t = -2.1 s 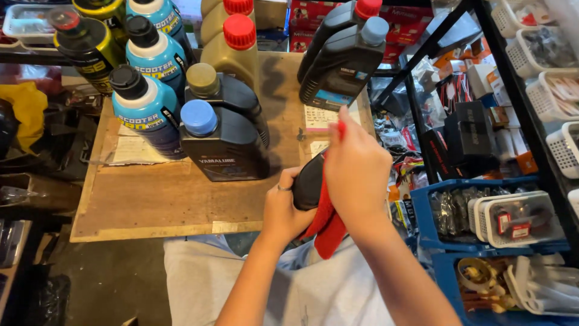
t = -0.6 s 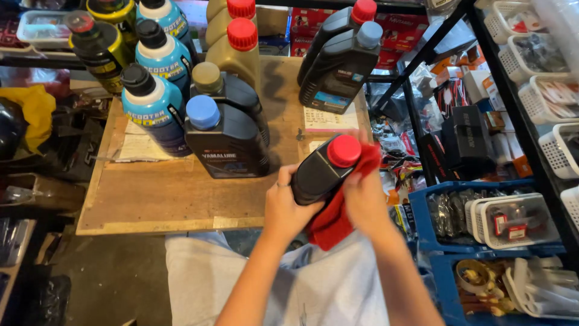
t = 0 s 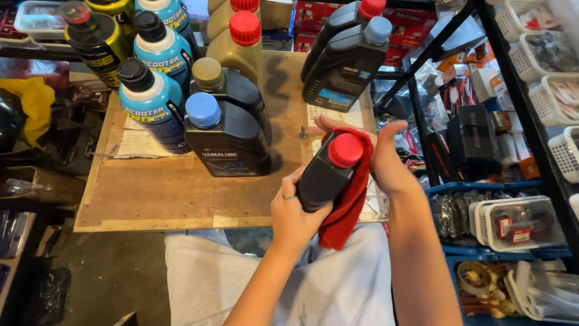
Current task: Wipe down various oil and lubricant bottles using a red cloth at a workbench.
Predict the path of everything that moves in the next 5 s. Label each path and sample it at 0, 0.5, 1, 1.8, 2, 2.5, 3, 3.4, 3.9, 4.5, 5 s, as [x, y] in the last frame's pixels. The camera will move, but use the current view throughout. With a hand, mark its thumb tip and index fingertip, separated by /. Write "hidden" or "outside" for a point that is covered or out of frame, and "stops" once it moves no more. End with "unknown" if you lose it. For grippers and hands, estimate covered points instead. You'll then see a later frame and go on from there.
black Yamalube oil bottle with red cap: [327, 174] [329, 178] [340, 165] [330, 175] [349, 161] [340, 191] [356, 191] [339, 215] [295, 227] [296, 236] [289, 225]
red cloth: [348, 201] [349, 206] [340, 209] [343, 201] [367, 192] [348, 230] [345, 240] [365, 204] [351, 214] [317, 184] [326, 196]
left hand: [331, 201]/[304, 173] [333, 204]/[310, 172] [318, 191]/[308, 171] [324, 202]/[308, 179] [318, 203]/[307, 174] [333, 224]/[315, 185] [396, 186]/[368, 151] [348, 221]/[339, 193] [308, 285]/[299, 260] [326, 283]/[330, 276] [326, 282]/[329, 273]
right hand: [397, 108]/[327, 132] [333, 132]/[319, 119] [291, 233]/[292, 198] [306, 235]/[321, 189] [282, 218]/[290, 166] [370, 213]/[388, 177] [391, 178]/[361, 154] [359, 198]/[343, 163] [336, 255]/[313, 201] [295, 205]/[263, 189] [299, 228]/[279, 195]

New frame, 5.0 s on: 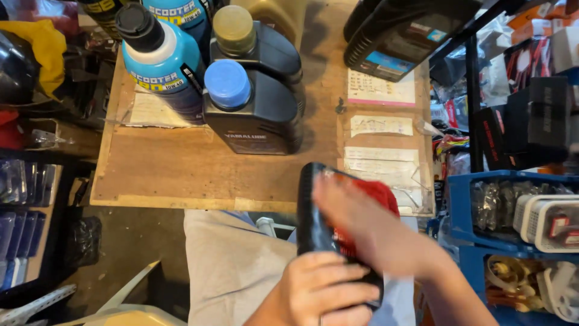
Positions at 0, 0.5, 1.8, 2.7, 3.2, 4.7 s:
black Yamalube oil bottle with red cap: [324, 234] [328, 224] [337, 223] [343, 241] [351, 237] [363, 246]
red cloth: [371, 201] [381, 196] [400, 186] [399, 194] [396, 184] [387, 222]
left hand: [367, 312]/[371, 300] [343, 275]/[290, 206] [329, 305]/[281, 199] [356, 281]/[307, 209] [346, 290]/[308, 219] [359, 276]/[355, 245]
right hand: [334, 236]/[313, 194] [376, 215]/[344, 165] [380, 200]/[360, 157] [366, 209]/[326, 158] [403, 180]/[365, 150] [368, 166]/[330, 148]

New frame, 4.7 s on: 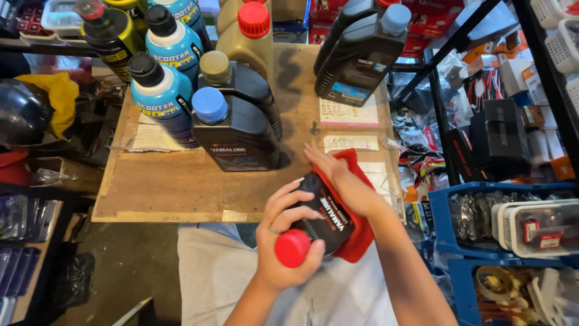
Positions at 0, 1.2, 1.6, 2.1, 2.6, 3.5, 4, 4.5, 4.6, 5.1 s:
black Yamalube oil bottle with red cap: [321, 216] [297, 205] [311, 208] [291, 232] [309, 217] [297, 214] [299, 226] [285, 214] [283, 215] [291, 211]
red cloth: [355, 213] [348, 203] [375, 191] [367, 203] [345, 221] [364, 184] [371, 199] [364, 196] [363, 197] [327, 232]
left hand: [319, 239]/[315, 216] [290, 243]/[290, 217] [291, 236]/[288, 214] [273, 220]/[270, 207] [279, 231]/[276, 214] [279, 219]/[275, 203] [307, 230]/[293, 210] [272, 214]/[270, 203] [269, 213]/[268, 201] [252, 219]/[257, 205]
right hand: [332, 164]/[304, 155] [305, 259]/[296, 196] [346, 204]/[336, 158] [306, 247]/[310, 164] [339, 193]/[348, 140] [327, 207]/[309, 148] [312, 233]/[293, 152] [303, 227]/[294, 146] [297, 230]/[290, 150] [326, 173]/[332, 144]

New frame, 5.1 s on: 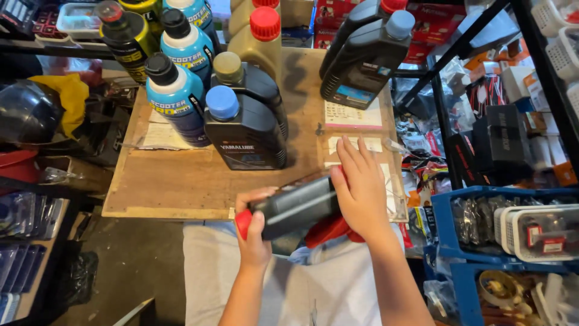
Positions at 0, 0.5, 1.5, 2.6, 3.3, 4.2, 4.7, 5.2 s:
black Yamalube oil bottle with red cap: [299, 206] [304, 202] [307, 198] [312, 197] [308, 195] [311, 183] [310, 198] [325, 177]
red cloth: [333, 228] [340, 196] [338, 201] [356, 213] [351, 208] [349, 201] [338, 219] [352, 197]
left hand: [260, 212]/[265, 200] [264, 219]/[266, 204] [280, 213]/[279, 198] [280, 216]/[280, 198] [271, 207]/[274, 193] [270, 203]/[273, 193] [268, 206]/[271, 195] [287, 182]/[287, 176]
right hand: [333, 170]/[338, 143] [339, 183]/[339, 181] [331, 177]/[348, 191] [355, 158]/[372, 175] [349, 153]/[369, 171] [268, 209]/[291, 223] [366, 156]/[379, 181] [308, 189]/[331, 213]

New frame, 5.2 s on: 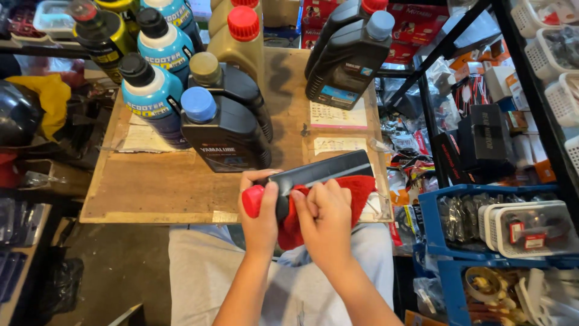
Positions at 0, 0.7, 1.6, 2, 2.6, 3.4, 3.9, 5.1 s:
black Yamalube oil bottle with red cap: [312, 179] [317, 177] [328, 187] [321, 192] [318, 196] [291, 201] [318, 179] [291, 190]
red cloth: [339, 199] [357, 195] [323, 232] [317, 247] [352, 222] [323, 222] [326, 197] [326, 216]
left hand: [273, 185]/[273, 179] [275, 203]/[287, 185] [282, 204]/[297, 185] [305, 217]/[307, 192] [285, 213]/[295, 191] [231, 225]/[255, 203] [315, 232]/[281, 180] [260, 199]/[261, 182]
right hand: [295, 192]/[318, 216] [287, 189]/[309, 212] [330, 217]/[343, 239] [317, 177]/[338, 202] [328, 181]/[336, 205] [333, 161]/[345, 183] [331, 189]/[338, 219] [320, 148]/[337, 161]

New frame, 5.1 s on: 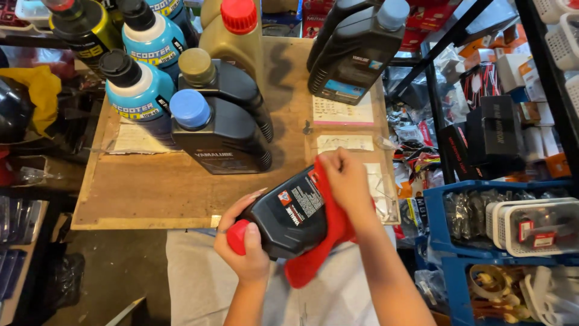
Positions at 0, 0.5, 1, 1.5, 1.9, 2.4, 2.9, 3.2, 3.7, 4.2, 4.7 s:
black Yamalube oil bottle with red cap: [289, 210] [287, 216] [292, 204] [280, 216] [280, 219] [287, 219] [284, 214] [274, 220] [268, 223] [272, 221] [274, 219]
red cloth: [327, 231] [327, 237] [341, 219] [352, 219] [329, 227] [336, 228] [332, 225] [337, 217] [331, 219] [333, 217] [332, 223]
left hand: [256, 222]/[256, 201] [262, 220]/[265, 198] [267, 219]/[271, 197] [247, 217]/[249, 198] [248, 216]/[252, 201] [252, 217]/[256, 201] [250, 222]/[253, 206] stops
right hand: [321, 157]/[339, 172] [308, 175]/[321, 194] [282, 193]/[302, 215] [301, 186]/[306, 195] [310, 176]/[321, 190] [325, 177]/[334, 188] [257, 214]/[273, 225] [283, 210]/[304, 224] [278, 211]/[300, 223] [279, 214]/[300, 224] [267, 212]/[283, 229]

